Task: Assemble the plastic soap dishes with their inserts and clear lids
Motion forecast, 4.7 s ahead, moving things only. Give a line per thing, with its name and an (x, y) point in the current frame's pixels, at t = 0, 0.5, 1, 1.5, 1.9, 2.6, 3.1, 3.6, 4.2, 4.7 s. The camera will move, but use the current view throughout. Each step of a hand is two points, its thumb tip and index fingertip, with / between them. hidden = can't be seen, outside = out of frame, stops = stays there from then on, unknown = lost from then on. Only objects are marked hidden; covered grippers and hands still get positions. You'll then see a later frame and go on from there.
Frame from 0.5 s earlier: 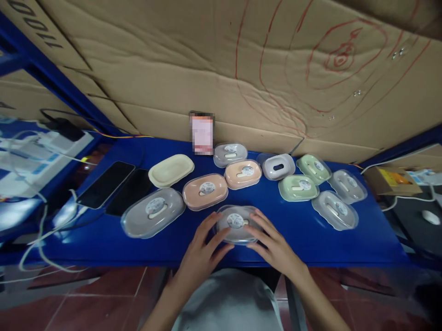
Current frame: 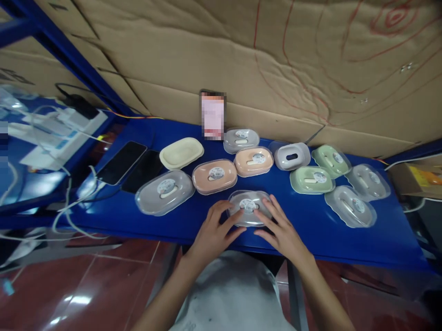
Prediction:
clear soap dish lid: (250, 208) (255, 211) (257, 218) (274, 189) stops
grey soap dish with insert: (250, 210) (255, 213) (258, 220) (276, 187) stops
cream soap dish base: (182, 153) (182, 153) (182, 153) (187, 151) (210, 180) (241, 228) (246, 217) (237, 223) (235, 217) (224, 213)
grey slotted insert: (292, 156) (292, 156) (292, 156) (291, 157) (343, 151) (348, 166) (348, 166) (348, 166) (349, 164) (253, 230)
clear soap dish lid: hidden hidden hidden hidden (284, 153) (283, 150) (302, 219) (277, 218) (285, 216) (285, 216)
left hand: (241, 227)/(244, 211) (245, 228)/(250, 214) (233, 222)/(246, 210) (191, 156)/(179, 158) (196, 203)/(204, 198) (233, 241)/(236, 238) (238, 234)/(238, 231) (226, 239)/(229, 237) (225, 231)/(229, 224) (221, 230)/(225, 207)
right hand: (260, 228)/(255, 212) (267, 225)/(263, 209) (263, 230)/(266, 214) (284, 165)/(288, 163) (327, 162)/(327, 160) (281, 162)/(283, 140) (294, 235)/(314, 217) (274, 237)/(282, 216) (333, 181)/(338, 175) (287, 220)/(274, 222)

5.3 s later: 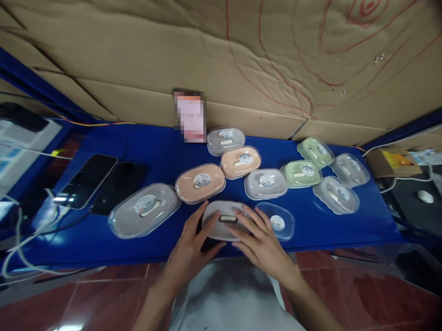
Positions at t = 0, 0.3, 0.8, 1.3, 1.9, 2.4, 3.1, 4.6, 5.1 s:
clear soap dish lid: (266, 184) (266, 184) (266, 184) (266, 184) (266, 184) (275, 169) (280, 151) (284, 145) (301, 145)
grey soap dish with insert: (266, 185) (266, 185) (266, 185) (266, 185) (266, 185) (278, 170) (280, 152) (282, 146) (301, 145)
cream soap dish base: (227, 221) (229, 217) (237, 223) hidden hidden hidden hidden hidden hidden
grey slotted insert: (227, 220) (229, 216) (237, 223) (237, 224) (239, 223) (240, 219) (276, 191) stops
clear soap dish lid: (278, 222) (278, 222) (266, 222) (236, 223) (240, 221) (243, 218) (277, 189) stops
peach slotted insert: (240, 162) (240, 162) (240, 162) (240, 162) (240, 162) (240, 162) (240, 162) (260, 159) (266, 158)
clear soap dish lid: (242, 160) (242, 160) (242, 160) (242, 160) (242, 160) (242, 160) (242, 160) (256, 148) (258, 148)
left hand: (218, 238)/(220, 214) (219, 236)/(224, 218) (225, 240)/(225, 216) (228, 241)/(224, 210) (230, 241)/(227, 211) (233, 236)/(228, 225) (239, 180)/(241, 158) (250, 172)/(252, 172) (257, 166)/(265, 159)
right hand: (237, 243)/(227, 227) (242, 236)/(229, 227) (262, 242)/(260, 218) (240, 244)/(229, 230) (242, 247)/(234, 226) (291, 184)/(280, 172) (306, 158)/(301, 142) (281, 150)/(279, 146) (276, 156)/(263, 144)

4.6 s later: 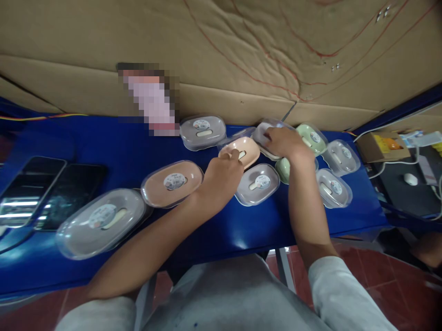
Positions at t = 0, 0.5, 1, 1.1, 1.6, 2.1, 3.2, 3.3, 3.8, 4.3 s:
clear soap dish lid: (269, 134) (280, 136) stops
grey soap dish with insert: (267, 136) (280, 137) stops
peach slotted insert: (241, 153) (245, 152) (245, 149) (245, 149) (261, 161) stops
clear soap dish lid: (237, 140) (238, 140) (231, 126) (231, 126) (231, 126) hidden hidden hidden hidden hidden
grey slotted insert: (203, 132) (203, 132) (212, 132) (216, 134) (219, 133) (217, 115) (224, 124) (224, 128) (237, 146) (223, 149)
clear soap dish lid: (203, 131) (203, 131) (212, 130) (216, 131) (217, 129) hidden hidden hidden hidden (194, 139)
cream soap dish base: hidden hidden hidden hidden hidden (228, 111) (237, 140) (237, 140) (220, 135) (216, 135)
peach slotted insert: (172, 184) (172, 184) (172, 184) (172, 184) (172, 184) (172, 184) (172, 184) (172, 184) (172, 184) (187, 193)
left hand: (231, 168)/(235, 167) (237, 161)/(247, 152) (199, 147)/(206, 127) (204, 150)/(208, 125) (216, 148)/(209, 121) (211, 100)/(217, 112) (212, 103)/(218, 119) (210, 104)/(217, 122) (213, 138)/(216, 122) (186, 187)/(176, 163)
right hand: (266, 140)/(265, 136) (258, 149)/(243, 135) unknown

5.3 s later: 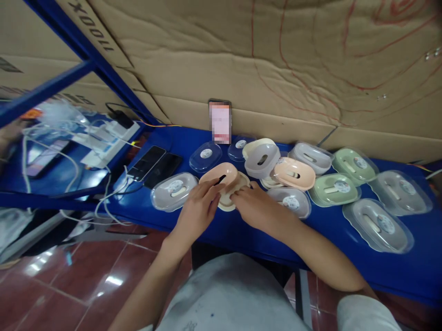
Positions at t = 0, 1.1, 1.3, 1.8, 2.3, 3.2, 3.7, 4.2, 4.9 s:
grey slotted insert: (290, 202) (290, 202) (290, 202) (290, 202) (290, 202) (281, 207) (273, 208) (275, 198) (275, 198)
clear soap dish lid: (291, 202) (291, 202) (291, 202) (291, 202) (291, 202) (283, 204) (274, 200) (276, 190) (276, 190)
grey slotted insert: (173, 192) (192, 206) (189, 210) (209, 206) (300, 158) (289, 169) stops
clear soap dish lid: (174, 188) (178, 184) (171, 189) (176, 173) stops
cream soap dish base: hidden hidden hidden (187, 216) (189, 210) (191, 199) stops
green slotted insert: (334, 190) (334, 190) (334, 190) (334, 190) (334, 192) (334, 195) (323, 199) (339, 201) (339, 201)
grey slotted insert: (378, 226) (378, 226) (378, 226) (378, 226) (378, 226) (378, 226) (378, 226) (372, 222) (379, 216)
clear soap dish lid: (381, 224) (381, 224) (381, 224) (381, 224) (381, 224) (381, 224) (381, 224) (375, 220) (339, 180)
left hand: (217, 195)/(224, 186) (177, 191)/(177, 178) (164, 202)/(166, 189) (196, 223)/(184, 199) unknown
right hand: (238, 203)/(234, 206) (190, 223)/(189, 219) (184, 229)/(188, 223) (206, 226)/(204, 221) (330, 195)/(316, 167) (338, 197)/(330, 186) (316, 208)/(310, 195) (373, 223)/(387, 205) (340, 194)/(351, 169)

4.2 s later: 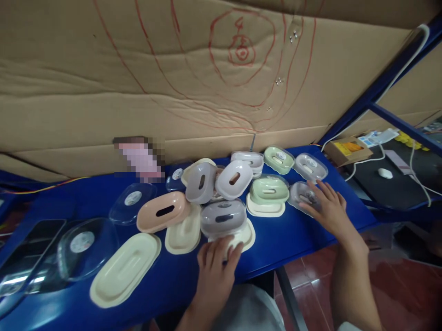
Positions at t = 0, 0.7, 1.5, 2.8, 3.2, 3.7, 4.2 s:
grey slotted insert: (304, 197) (305, 191) (306, 183) (265, 203) stops
clear soap dish lid: (305, 194) (272, 174) (260, 170) hidden hidden hidden hidden
green slotted insert: (279, 160) (279, 160) (279, 160) (272, 161) (271, 157) (263, 153) (207, 156)
clear soap dish lid: (280, 158) (280, 158) (280, 158) (263, 153) hidden hidden hidden
cream soap dish base: hidden hidden hidden hidden hidden (262, 161) (212, 170)
clear soap dish lid: (311, 165) (311, 165) (311, 165) (311, 165) (311, 165) (311, 165) (302, 161)
left hand: (229, 249)/(241, 242) (238, 255)/(245, 248) (230, 254)/(234, 247) (226, 255)/(233, 247) stops
right hand: (302, 199)/(305, 181) (272, 188)/(272, 165) (314, 194)/(309, 182) (276, 154)/(273, 145) (271, 165)/(275, 152) (278, 156)/(275, 145) (303, 161)/(309, 148)

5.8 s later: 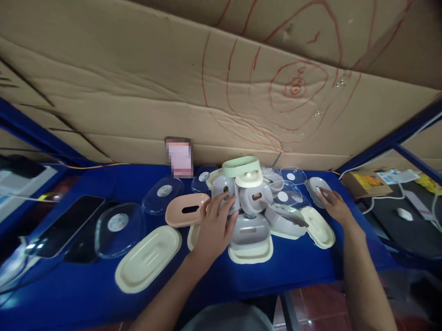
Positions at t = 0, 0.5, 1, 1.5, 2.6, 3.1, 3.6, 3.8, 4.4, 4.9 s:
cream soap dish base: (194, 237) (194, 237) (194, 237) (194, 237) (194, 237) (194, 237) (194, 237) (194, 237) (209, 251) (202, 266)
cream soap dish base: (148, 258) (148, 258) (148, 258) (168, 253) (170, 264) (172, 263) (170, 263) (171, 264) (169, 271) (175, 275)
grey slotted insert: hidden (315, 191) (289, 174) stops
left hand: (234, 212)/(236, 199) (234, 213)/(237, 201) (214, 227)/(224, 209) (182, 280)/(187, 262) (176, 294)/(187, 278) (176, 295)/(187, 279) (175, 295)/(186, 279) (175, 296)/(187, 283) (158, 298)/(162, 284) (162, 304)/(159, 281)

